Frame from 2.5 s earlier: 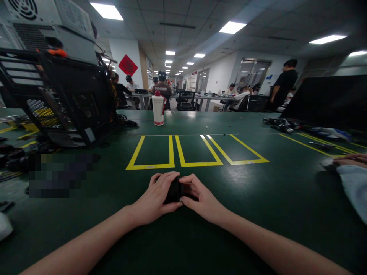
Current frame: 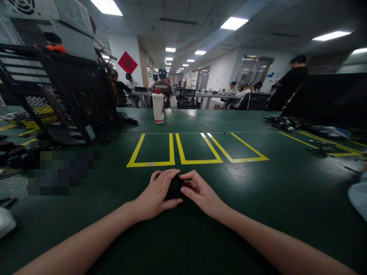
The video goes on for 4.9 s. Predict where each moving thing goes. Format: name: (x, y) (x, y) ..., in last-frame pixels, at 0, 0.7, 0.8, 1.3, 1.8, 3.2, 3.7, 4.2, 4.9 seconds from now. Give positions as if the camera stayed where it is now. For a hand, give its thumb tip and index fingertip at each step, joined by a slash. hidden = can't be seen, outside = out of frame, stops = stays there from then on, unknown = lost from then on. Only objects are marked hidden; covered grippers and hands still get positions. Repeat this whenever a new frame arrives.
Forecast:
black cylindrical camera lens: (174, 186) (175, 186) (175, 186) (175, 186) (174, 181) hidden hidden (51, 260) (181, 171)
left hand: (180, 200)/(183, 173) (180, 199)/(183, 173) (180, 199)/(183, 173) (180, 199)/(183, 173) (178, 189)/(176, 168) unknown

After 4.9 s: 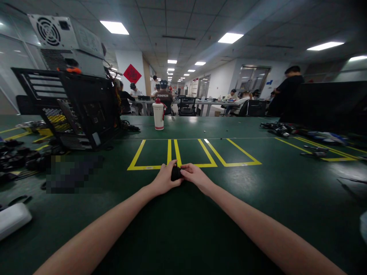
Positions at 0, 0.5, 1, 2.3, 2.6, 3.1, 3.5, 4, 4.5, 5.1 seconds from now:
black cylindrical camera lens: (176, 173) (175, 188) stops
left hand: (182, 180)/(180, 163) (181, 201)/(183, 174) (180, 198)/(182, 171) (179, 199)/(182, 175) stops
right hand: (182, 171)/(180, 168) (182, 186)/(178, 180) (180, 187)/(178, 178) (179, 187)/(178, 179) (179, 190)/(179, 181) (178, 192)/(179, 181) (179, 186)/(178, 178) (180, 185)/(179, 181) (178, 191)/(178, 180) (178, 191)/(179, 180)

